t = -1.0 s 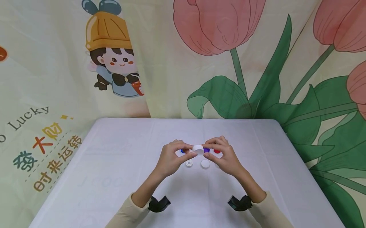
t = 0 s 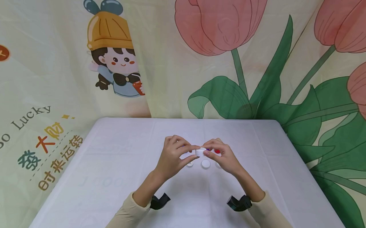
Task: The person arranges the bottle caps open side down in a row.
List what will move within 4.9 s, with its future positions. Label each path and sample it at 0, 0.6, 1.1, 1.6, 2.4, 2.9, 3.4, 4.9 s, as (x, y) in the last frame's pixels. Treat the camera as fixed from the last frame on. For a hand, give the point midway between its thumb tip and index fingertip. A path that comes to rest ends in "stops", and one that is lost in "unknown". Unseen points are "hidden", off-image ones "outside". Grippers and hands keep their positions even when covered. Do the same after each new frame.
white bottle cap: (201, 153) (200, 149) (185, 134) (175, 142) (175, 149) stops
blue bottle cap: (184, 150) (184, 150) (184, 150) (184, 150) (184, 150) (185, 149) (187, 142) (202, 160)
left hand: (189, 152) (187, 150) (174, 136) (165, 143) (166, 147) (175, 147) (177, 142) (189, 159)
right hand: (192, 150) (191, 148) (179, 135) (168, 141) (169, 146) (178, 147) (180, 142) (193, 159)

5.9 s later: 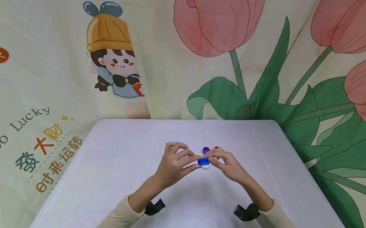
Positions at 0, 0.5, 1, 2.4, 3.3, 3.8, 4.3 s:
blue bottle cap: (203, 162) (204, 158) (202, 154) (189, 152) stops
purple bottle cap: (206, 150) (206, 150) hidden hidden (206, 150) (208, 140) (207, 145)
left hand: (191, 161) (191, 158) (190, 153) (178, 152) (195, 149) (197, 141) (195, 146)
right hand: (196, 158) (196, 156) (194, 151) (182, 150) (199, 150) (199, 141) (200, 146)

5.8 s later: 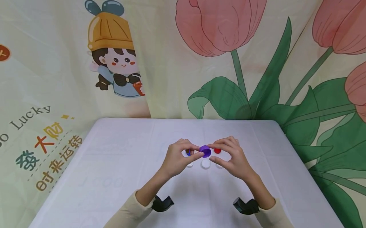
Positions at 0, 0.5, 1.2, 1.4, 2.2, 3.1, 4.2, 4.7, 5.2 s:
purple bottle cap: (205, 151) (209, 153) (209, 149) (209, 149) (208, 142) (205, 153) stops
red bottle cap: (217, 150) (217, 150) (217, 150) (217, 150) (217, 150) (217, 150) (217, 152) (218, 147) (215, 139)
left hand: (193, 152) (197, 153) (197, 151) (197, 150) (197, 143) (197, 149) (205, 149) (207, 147) (202, 142)
right hand: (199, 152) (202, 151) (201, 150) (201, 149) (199, 143) (200, 148) (210, 150) (210, 148) (206, 142)

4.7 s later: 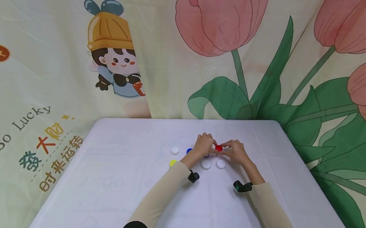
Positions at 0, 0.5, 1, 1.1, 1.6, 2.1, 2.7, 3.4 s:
red bottle cap: (218, 148) (215, 142) (203, 157) (204, 157) (202, 158) (202, 154) (203, 157) (206, 153)
left hand: (207, 147) (202, 143) (193, 156) (192, 154) (191, 156) (191, 154) (193, 156) (196, 154)
right hand: (210, 148) (207, 143) (197, 157) (197, 157) (195, 157) (197, 155) (196, 155) (199, 153)

